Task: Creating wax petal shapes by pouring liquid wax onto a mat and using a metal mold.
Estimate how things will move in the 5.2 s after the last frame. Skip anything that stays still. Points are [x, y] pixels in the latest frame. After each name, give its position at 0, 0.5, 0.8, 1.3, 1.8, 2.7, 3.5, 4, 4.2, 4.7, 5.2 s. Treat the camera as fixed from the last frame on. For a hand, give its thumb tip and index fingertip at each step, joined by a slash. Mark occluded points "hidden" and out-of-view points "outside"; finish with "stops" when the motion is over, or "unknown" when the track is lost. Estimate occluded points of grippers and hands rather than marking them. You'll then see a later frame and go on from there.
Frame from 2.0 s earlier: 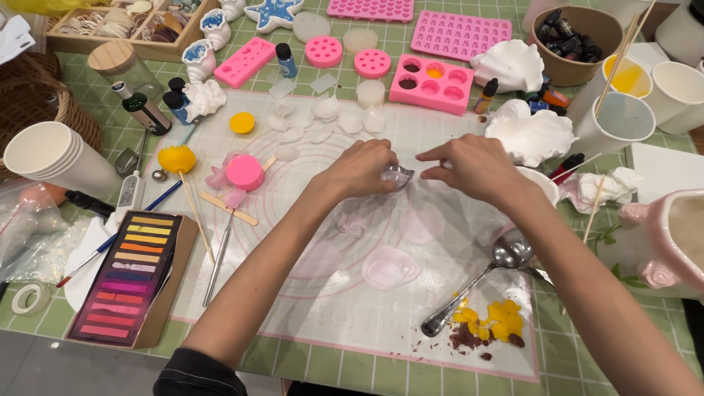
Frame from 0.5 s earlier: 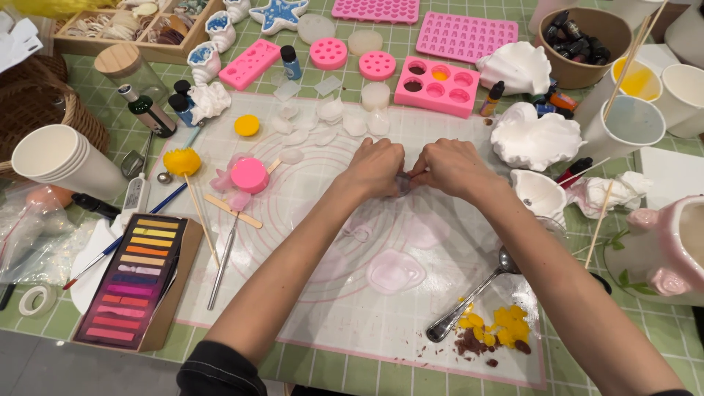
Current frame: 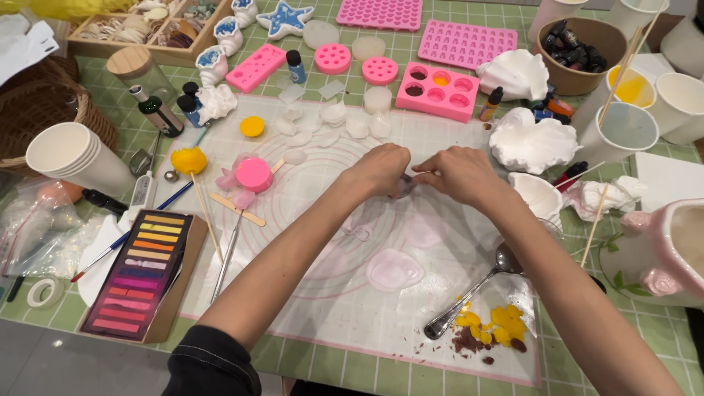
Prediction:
metal petal cutter: [405, 184] [409, 182] [409, 182] [409, 183] [410, 151] [442, 190] [432, 224] [432, 225] [434, 227] stops
left hand: [392, 191]/[392, 176] [402, 198]/[398, 176] [396, 190]/[403, 173] [397, 192]/[403, 175] [407, 165]/[409, 144] [444, 201]/[438, 179] [425, 237]/[427, 217] [424, 239]/[428, 218] [424, 238]/[428, 219] [427, 226]/[427, 220] [425, 238]/[429, 222]
right hand: [421, 184]/[419, 176] [459, 214]/[441, 209] [445, 213]/[448, 214] [450, 217]/[445, 213] [456, 216]/[445, 210] [521, 200]/[506, 194] [512, 215]/[500, 207] [513, 216]/[501, 208] [513, 215]/[500, 209] [493, 229]/[484, 213] [449, 269]/[458, 226]

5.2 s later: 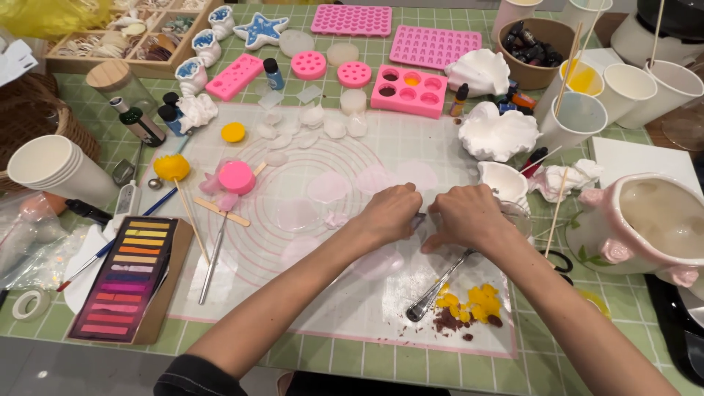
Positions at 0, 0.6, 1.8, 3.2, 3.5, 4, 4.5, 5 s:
metal petal cutter: [417, 221] [418, 221] [285, 229] [315, 261] stops
left hand: [407, 228]/[410, 212] [409, 231]/[411, 213] [290, 245]/[290, 214] [309, 273]/[312, 251] [305, 269]/[312, 249] [307, 274]/[309, 255] [307, 273]/[314, 250] [308, 274]/[313, 249]
right hand: [430, 255]/[436, 215] [419, 260]/[444, 225] [421, 260]/[437, 217] [417, 258]/[423, 220] [406, 274]/[409, 237] [330, 331]/[323, 303] stops

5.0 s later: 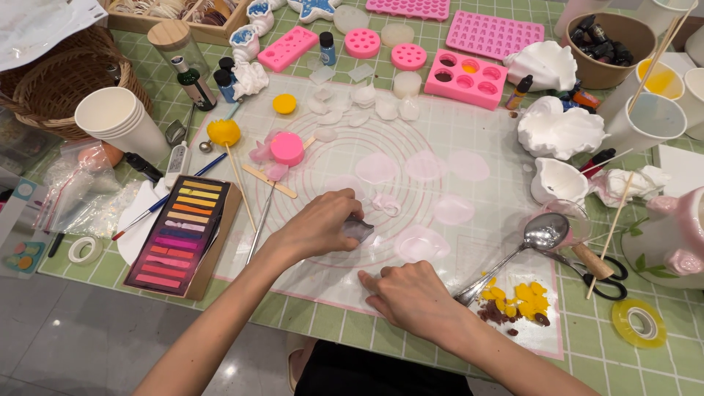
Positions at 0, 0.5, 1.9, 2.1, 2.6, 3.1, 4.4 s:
metal petal cutter: [357, 230] [342, 196] [380, 165] [380, 164] [380, 167] [382, 169] [379, 142]
left hand: [351, 244]/[356, 221] [343, 212]/[343, 183] [375, 176]/[378, 154] [375, 176]/[378, 155] [374, 178]/[378, 157] [374, 175]/[377, 156] [375, 153]/[376, 132]

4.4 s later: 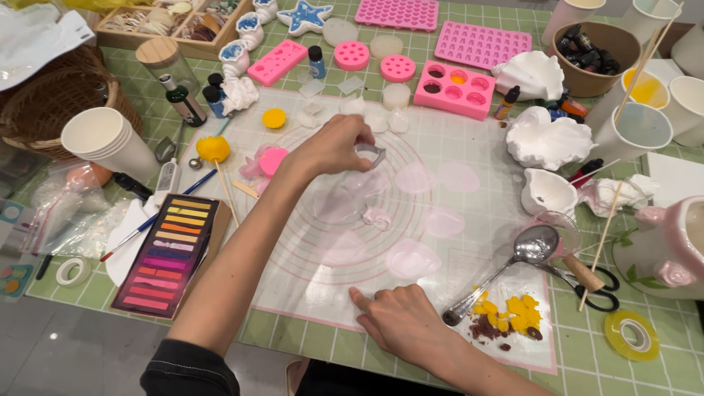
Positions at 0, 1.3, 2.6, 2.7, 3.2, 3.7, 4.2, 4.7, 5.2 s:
metal petal cutter: [368, 155] [335, 203] [338, 206] [335, 197] [286, 201] [269, 236] [279, 266] [296, 290] [291, 314]
small crumpled white tissue: hidden hidden hidden hidden hidden [414, 320] [326, 278] [314, 281] [306, 295]
left hand: [365, 166]/[366, 145] [330, 215]/[337, 195] [329, 218]/[340, 195] [328, 212]/[337, 189] [283, 213]/[278, 182] [246, 231]/[267, 218] [257, 267]/[277, 240] [288, 294]/[292, 269] [282, 315]/[289, 296]
right hand: [363, 321]/[354, 291] [361, 321]/[351, 289] [361, 322]/[354, 292] [362, 321]/[355, 292] [362, 323]/[351, 290] [410, 344]/[382, 299] [332, 279]/[316, 266] [308, 302]/[303, 270] [306, 310]/[305, 269]

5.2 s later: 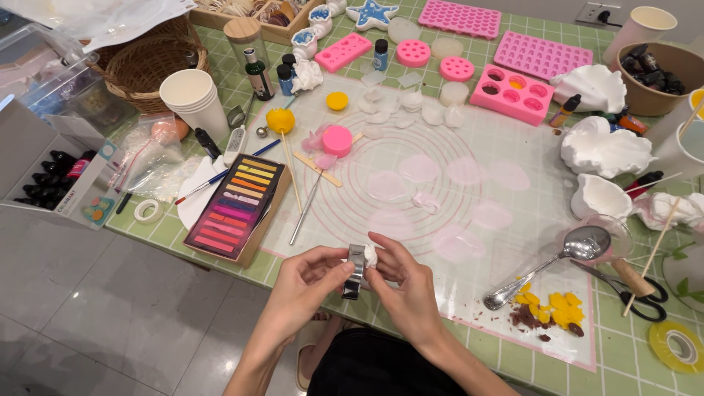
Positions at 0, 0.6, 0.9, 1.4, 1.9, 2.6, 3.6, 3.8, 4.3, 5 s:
metal petal cutter: [354, 271] [362, 252] [376, 254] [383, 259] [433, 279] [483, 276] [467, 226] [379, 198] [324, 228] [315, 221]
small crumpled white tissue: [370, 256] [399, 238] [390, 248] [395, 245] [475, 263] hidden [624, 322] [647, 339] [639, 335] [640, 324]
left hand: [348, 269]/[352, 256] [349, 251]/[361, 235] [368, 257]/[371, 240] [376, 260]/[377, 244] [425, 269]/[432, 258] [482, 273]/[484, 261] [478, 238]/[465, 212] [398, 211]/[386, 182] [335, 240]/[329, 211] [446, 254]/[453, 244]
right hand: [369, 269]/[371, 232] [402, 251]/[398, 240] [386, 264]/[393, 240] [391, 253]/[404, 244] [470, 267]/[458, 249] [506, 264]/[501, 270] [606, 305]/[601, 302] [644, 337]/[648, 321] [621, 339]/[635, 326] [504, 300]/[499, 277]

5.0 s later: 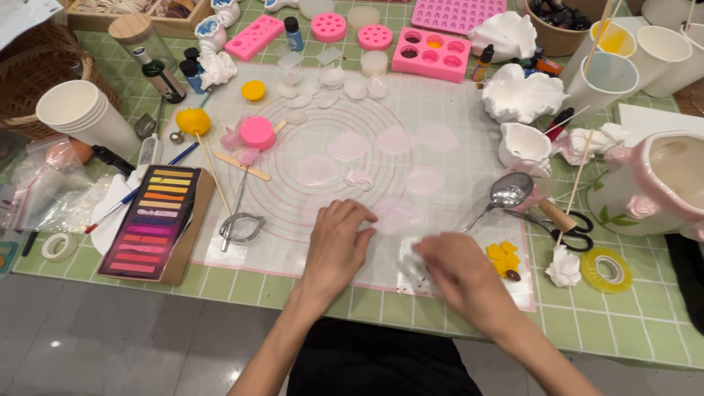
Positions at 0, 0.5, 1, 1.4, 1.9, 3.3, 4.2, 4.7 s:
thin pale pink wax piece: [396, 215] [396, 215] [396, 215] [396, 215] [396, 215] [413, 209] [391, 209] [369, 203]
left hand: [368, 233]/[372, 221] [375, 205]/[391, 190] [379, 201]/[395, 187] [379, 196]/[397, 182] [378, 195]/[396, 180] [400, 206]/[419, 197] [390, 198]/[400, 188] [363, 180]/[371, 175]
right hand: [427, 266]/[419, 245] [440, 217]/[422, 202] [440, 214]/[427, 200] [444, 212]/[431, 199] [445, 211]/[431, 197] [445, 217]/[432, 199] [440, 216]/[424, 196] [403, 217]/[391, 188]

